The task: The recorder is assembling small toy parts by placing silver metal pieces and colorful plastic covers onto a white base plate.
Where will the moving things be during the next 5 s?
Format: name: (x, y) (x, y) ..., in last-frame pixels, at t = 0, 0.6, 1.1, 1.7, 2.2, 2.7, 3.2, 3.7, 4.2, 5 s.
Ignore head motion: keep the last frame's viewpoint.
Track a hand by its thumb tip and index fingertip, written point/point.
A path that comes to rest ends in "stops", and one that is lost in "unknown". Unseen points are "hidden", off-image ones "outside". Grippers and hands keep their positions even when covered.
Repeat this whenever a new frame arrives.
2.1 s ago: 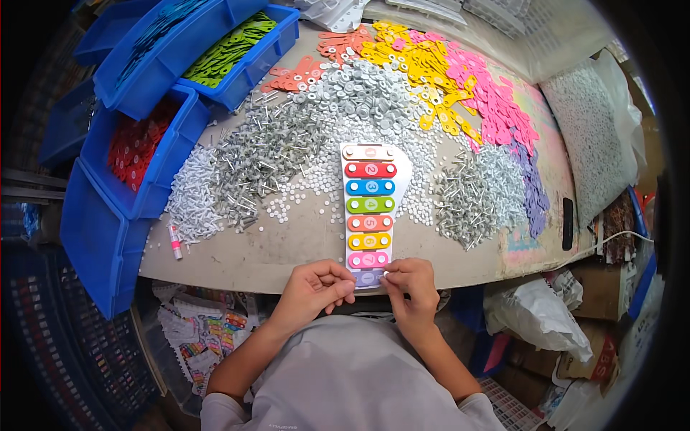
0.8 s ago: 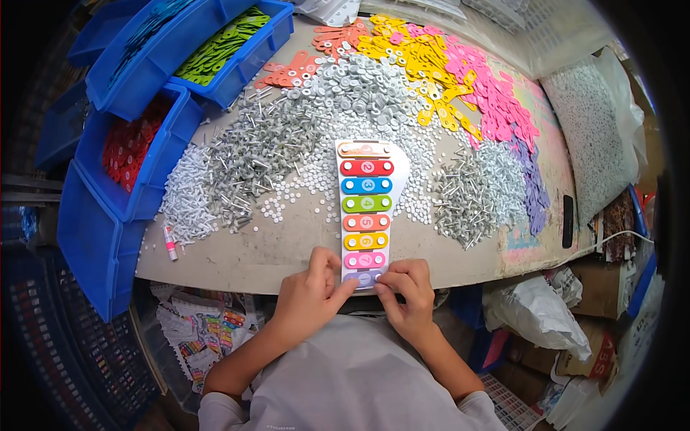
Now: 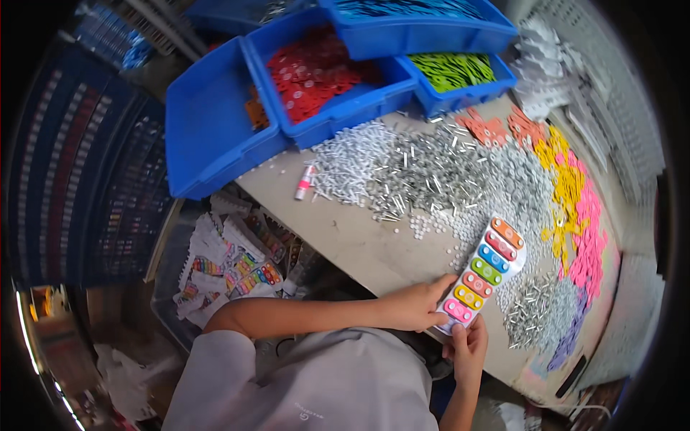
toy xylophone with colorful keys: (483, 275) (282, 265) (216, 267) hidden hidden hidden hidden hidden hidden hidden
white plastic base plate: hidden hidden hidden hidden (559, 103) (543, 101) (581, 123) (531, 255) (465, 270) (475, 276)
left hand: (443, 319)/(454, 275) (292, 274)/(316, 247) (209, 278)/(216, 282) (394, 286)/(399, 282) (423, 285)/(429, 282) (429, 285)/(435, 284) (428, 283)/(434, 281) (422, 249)/(428, 240) (434, 286)/(441, 245) (452, 203)/(455, 197)
right hand: (457, 321)/(458, 318) (407, 320)/(417, 311) (429, 286)/(432, 283) (406, 298)/(411, 295) (565, 213)/(575, 206) (527, 99)/(543, 111) (582, 131)/(578, 127) (546, 258)/(551, 252) (506, 293)/(517, 279) (523, 291)/(528, 285)

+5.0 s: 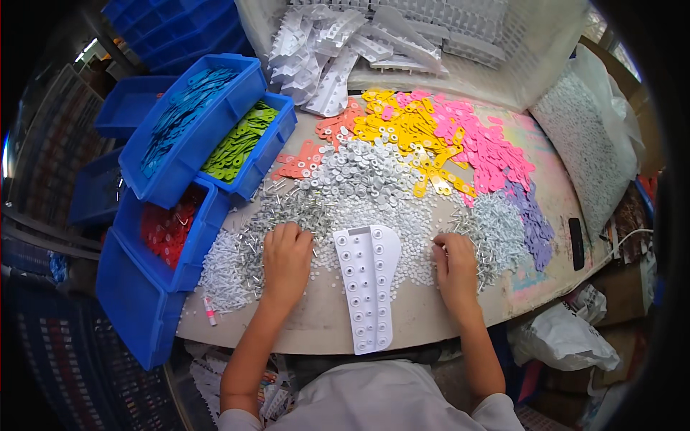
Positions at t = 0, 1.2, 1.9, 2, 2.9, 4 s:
left hand: (312, 245)/(311, 240) (306, 245)/(310, 230) (360, 251)/(356, 244) (359, 252)/(357, 246) (309, 254)/(306, 251) (364, 282)/(363, 276)
right hand: (437, 250)/(437, 243) (420, 232)/(419, 221) (426, 248)/(425, 241) (413, 256)/(413, 249) (377, 275)/(374, 264) (449, 253)/(453, 248)

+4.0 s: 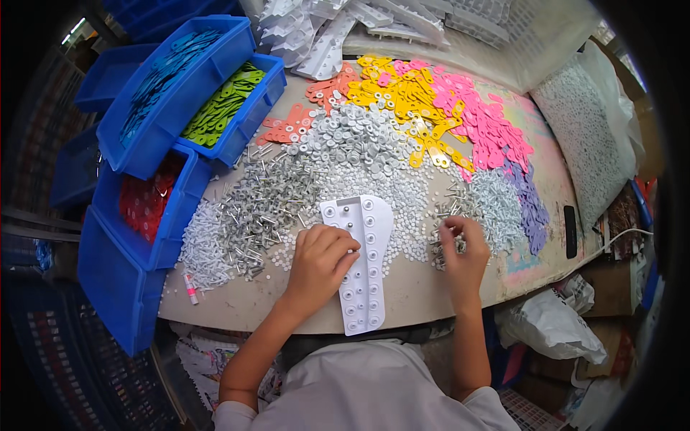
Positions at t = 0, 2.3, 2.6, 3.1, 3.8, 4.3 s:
silver metal pin: hidden hidden (477, 239) (371, 306) (365, 303) (366, 303)
left hand: (355, 256)/(354, 250) (306, 259)/(308, 246) (349, 290)/(354, 280) (357, 293)/(359, 287) (264, 242)/(262, 238) (272, 245)/(271, 239)
right hand: (446, 229)/(450, 224) (459, 229)/(459, 225) (469, 231)/(470, 223) (379, 311)/(383, 298) (371, 308)/(369, 294) (370, 312)/(367, 298)

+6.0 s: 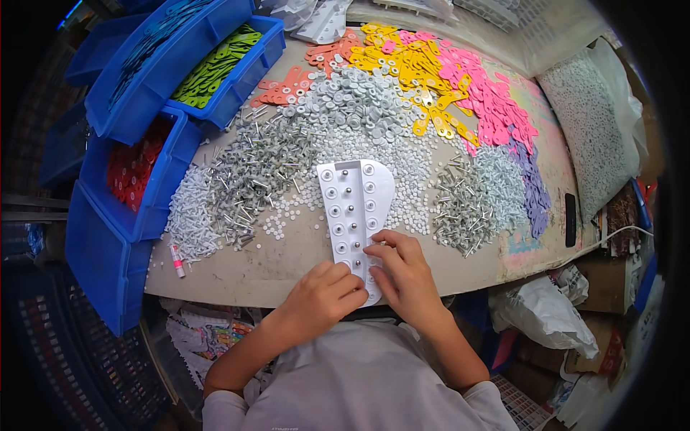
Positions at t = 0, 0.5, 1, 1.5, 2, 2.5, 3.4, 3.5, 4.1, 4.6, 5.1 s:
left hand: (353, 305)/(361, 298) (360, 288)/(355, 265) (335, 203)/(329, 184) (348, 123)/(348, 119) (344, 122)/(345, 118) (343, 176)/(342, 169) (337, 181)/(336, 174) (333, 181)/(332, 176) (329, 140)/(333, 134) (360, 136)/(357, 132) (338, 162)/(338, 159)
right hand: (377, 271)/(371, 251) (382, 231)/(381, 202) (385, 191)/(389, 166) (381, 135)/(383, 131) (382, 136)/(380, 131) (388, 174)/(386, 169) (383, 176)/(383, 171) (383, 178)/(383, 173) (404, 166)/(404, 160) (388, 137)/(391, 131) (393, 169)/(396, 162)

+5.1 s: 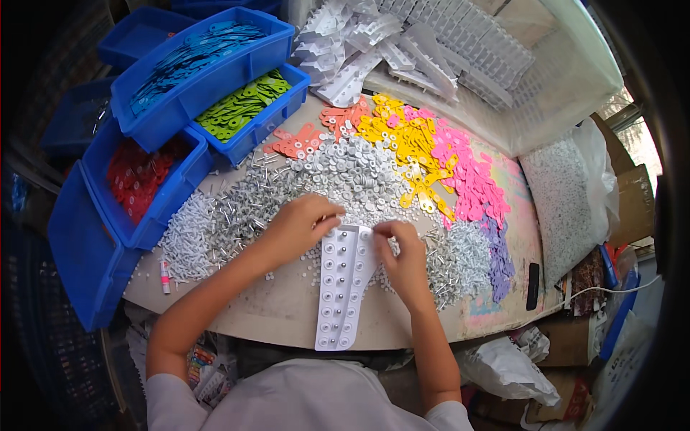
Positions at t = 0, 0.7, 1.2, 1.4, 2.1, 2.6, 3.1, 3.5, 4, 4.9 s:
small white washer: hidden hidden hidden hidden hidden hidden hidden hidden (398, 214) (376, 273)
left hand: (334, 221)/(334, 219) (331, 254)/(330, 246) (346, 198)/(345, 193) (347, 198)/(348, 194) (342, 217)/(344, 207) (332, 268)/(331, 263) (334, 271)/(326, 265) (350, 195)/(349, 191) (347, 203)/(346, 197) (331, 285)/(327, 280)
right hand: (379, 235)/(383, 229) (365, 255)/(369, 250) (372, 248)/(373, 245) (380, 222)/(381, 218) (387, 212)/(388, 209) (371, 267)/(373, 263) (364, 268)/(367, 264) (368, 269)/(370, 266) (398, 219)/(400, 215) (376, 279)/(379, 270)

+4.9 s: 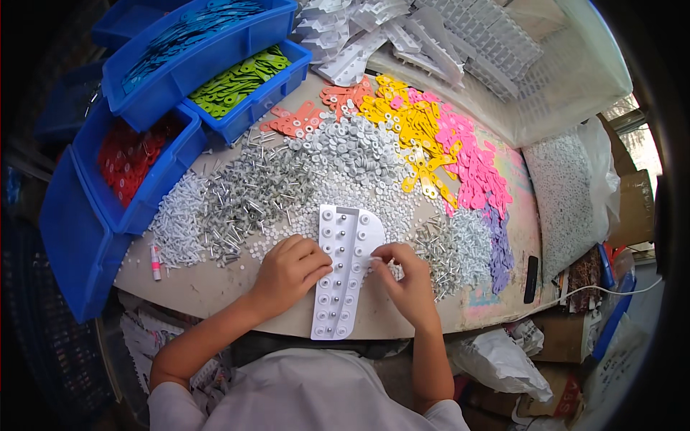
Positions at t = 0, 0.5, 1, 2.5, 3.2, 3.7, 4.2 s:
small white washer: (375, 259) (363, 263) (365, 264) (357, 278) hidden hidden hidden
left hand: (328, 271)/(324, 265) (326, 273)/(325, 268) (328, 256)/(327, 249) (295, 145)/(293, 141) (297, 137)/(292, 134) (327, 289)/(327, 282) (322, 290)/(319, 281)
right hand: (375, 265)/(378, 256) (360, 268)/(368, 264) (360, 267)/(370, 267) (363, 285)/(362, 279) (355, 288)/(356, 281) unknown

